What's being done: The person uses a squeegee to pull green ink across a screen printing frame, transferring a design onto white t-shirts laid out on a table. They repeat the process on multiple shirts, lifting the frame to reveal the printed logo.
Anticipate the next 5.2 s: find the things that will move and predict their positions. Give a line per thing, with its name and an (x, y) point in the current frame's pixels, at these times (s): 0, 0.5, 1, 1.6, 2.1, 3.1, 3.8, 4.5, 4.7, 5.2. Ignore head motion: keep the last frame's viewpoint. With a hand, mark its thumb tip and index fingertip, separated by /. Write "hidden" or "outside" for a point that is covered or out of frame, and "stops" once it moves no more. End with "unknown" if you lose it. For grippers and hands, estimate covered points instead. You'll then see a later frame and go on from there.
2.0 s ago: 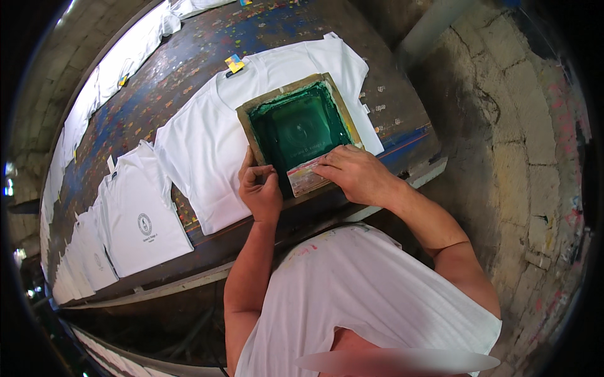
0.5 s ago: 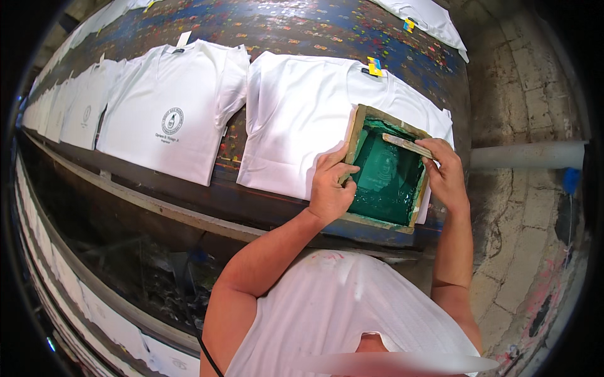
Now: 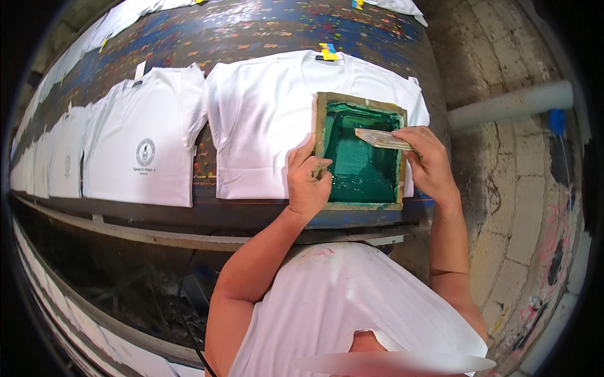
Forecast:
wooden screen printing frame with green ink: (361, 153) (359, 153) (359, 149) (362, 153) (363, 182) (360, 159) (368, 155) (361, 157) (362, 154) (362, 152)
paint-stained squeegee: (383, 139) (361, 194) (357, 202) (361, 209) (361, 216) (362, 207) (366, 203) (364, 202) (363, 202) (362, 198)
left hand: (324, 170)/(328, 164) (318, 171)/(325, 167) (311, 176)/(322, 172) (314, 184)/(307, 157) (316, 209)/(295, 181) (311, 195)/(302, 165) (328, 176)/(333, 164) (324, 176)/(329, 167) (318, 176)/(322, 167) (312, 171)/(312, 171)
right hand: (411, 153)/(397, 134) (375, 211)/(367, 193) (401, 170)/(404, 156) (412, 180)/(402, 169) (413, 212)/(402, 196) (411, 196)/(407, 183) (409, 176)/(408, 163) (403, 174)/(403, 161) (401, 181)/(406, 165) (372, 214)/(367, 203)

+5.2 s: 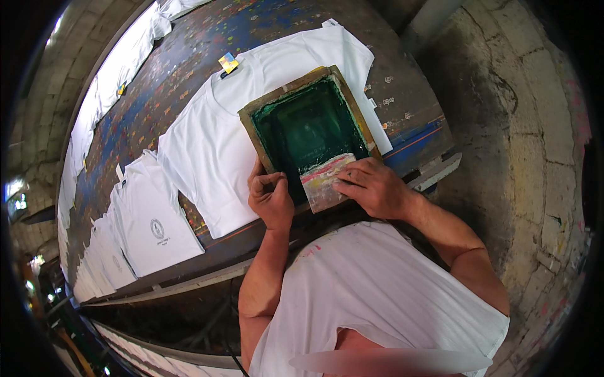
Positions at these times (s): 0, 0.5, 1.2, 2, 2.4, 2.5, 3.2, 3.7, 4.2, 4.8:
wooden screen printing frame with green ink: (309, 135) (309, 135) (309, 135) (309, 135) (309, 135) (309, 135) (309, 135) (412, 130) (486, 116) (440, 56)
paint-stained squeegee: (329, 183) (327, 177) (315, 160) (322, 178) (291, 101) (297, 115) (330, 184) (423, 185) (485, 168) (469, 112)
left hand: (281, 176)/(279, 177) (280, 171)/(272, 158) (274, 172)/(272, 156) (269, 169)/(268, 155) (271, 165)/(268, 152) (272, 164)/(269, 151) (280, 166)/(275, 147) (377, 156)/(342, 127) (478, 157)/(456, 130) (454, 106)/(423, 95)
right hand: (352, 191)/(339, 185) (351, 174)/(334, 169) (341, 159)/(318, 157) (339, 171)/(326, 170) (316, 98)/(297, 98) (323, 109)/(301, 108) (352, 167)/(347, 144) (460, 132)/(451, 111) (513, 131)/(506, 112) (478, 63)/(463, 48)

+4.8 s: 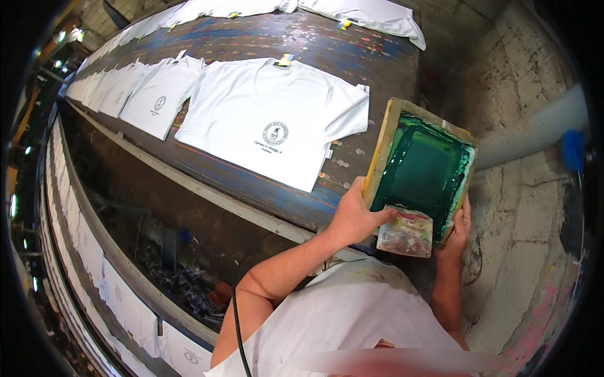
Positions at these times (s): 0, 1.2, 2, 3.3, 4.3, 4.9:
wooden screen printing frame with green ink: (420, 170) (352, 119) (369, 58) (374, 20) (389, 5) outside
paint-stained squeegee: (406, 233) (396, 155) (404, 81) (406, 38) (415, 19) (413, 2)
left hand: (391, 212)/(375, 185) (375, 156)/(347, 159) (390, 82)/(364, 90) (393, 36)/(371, 42) (405, 15)/(388, 21) (408, 0)/(395, 6)
right hand: (460, 208)/(459, 189) (394, 93)/(375, 87) (397, 49)/(382, 46) (399, 19)/(387, 16) (407, 4)/(397, 2) outside

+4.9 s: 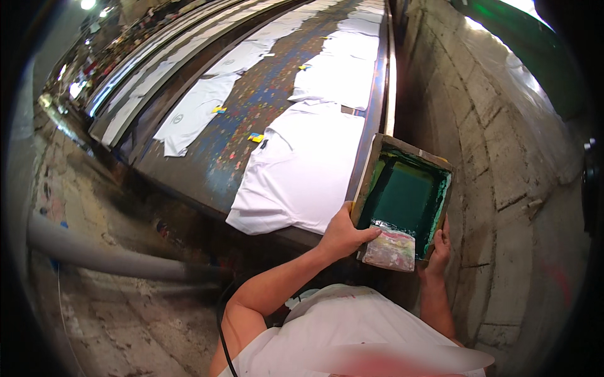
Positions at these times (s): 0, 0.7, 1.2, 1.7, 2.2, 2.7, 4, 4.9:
wooden screen printing frame with green ink: (402, 198) (360, 194) (342, 208) (313, 231) (314, 200) (350, 122) (325, 155) (325, 155)
paint-stained squeegee: (389, 249) (371, 240) (369, 248) (358, 261) (361, 215) (380, 135) (359, 158) (359, 157)
left hand: (378, 232)/(361, 211) (351, 239)/(321, 222) (348, 254)/(316, 241) (304, 275)/(273, 269) (310, 245)/(287, 244) (350, 152)/(340, 142) (335, 186)/(330, 181) (332, 192)/(327, 187)
right hand: (440, 230)/(440, 211) (417, 198)/(415, 180) (391, 181)/(380, 164) (349, 206)/(334, 191) (345, 173)/(329, 163) (374, 108)/(365, 108) (349, 135)/(340, 131) (348, 137)/(339, 132)

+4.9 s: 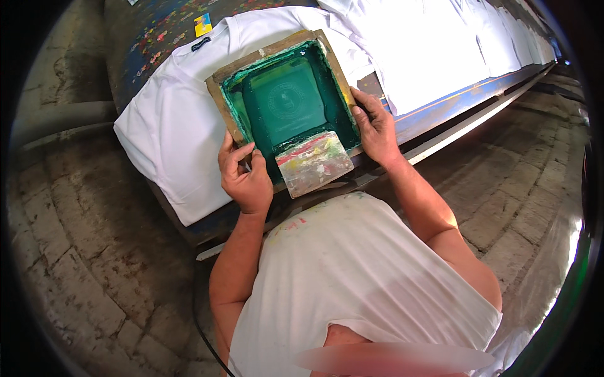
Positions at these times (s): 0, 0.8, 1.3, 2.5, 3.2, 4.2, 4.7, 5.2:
left hand: (255, 153)/(252, 145) (260, 148)/(245, 136) (121, 236)/(114, 224) (120, 333)/(105, 320) (159, 302)/(150, 300) (404, 303)/(405, 202) (252, 128)/(234, 107) (251, 143)/(229, 123)
right hand: (352, 109)/(351, 90) (366, 100)/(362, 84) (401, 107)/(397, 80) (254, 188)/(232, 183) (279, 181)/(258, 177) unknown

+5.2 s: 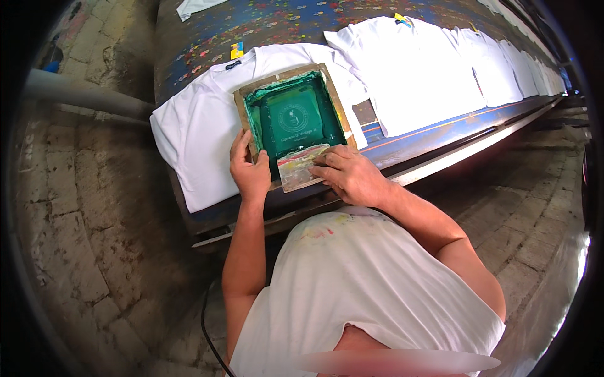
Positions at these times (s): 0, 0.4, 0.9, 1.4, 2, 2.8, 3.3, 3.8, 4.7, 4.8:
wooden screen printing frame with green ink: (294, 123) (294, 123) (294, 123) (294, 123) (294, 123) (294, 123) (294, 123) (294, 121) (457, 100) (460, 97)
paint-stained squeegee: (305, 168) (301, 161) (295, 123) (288, 122) (282, 99) (285, 104) (302, 167) (309, 171) (472, 135) (476, 132)
left hand: (262, 151)/(247, 130) (266, 154)/(254, 134) (261, 157)/(251, 137) (255, 158)/(253, 139) (253, 151)/(253, 137) (258, 151)/(254, 137) (261, 152)/(251, 132) (257, 157)/(261, 141) (443, 115)/(451, 102) (447, 113)/(454, 101)
right hand: (328, 184)/(313, 167) (326, 169)/(309, 156) (320, 117)/(302, 110) (316, 125)/(294, 115) (311, 103)/(292, 96) (312, 104)/(291, 96) (326, 175)/(307, 162) (349, 131)/(349, 114) (487, 118)/(483, 108) (490, 115)/(486, 106)

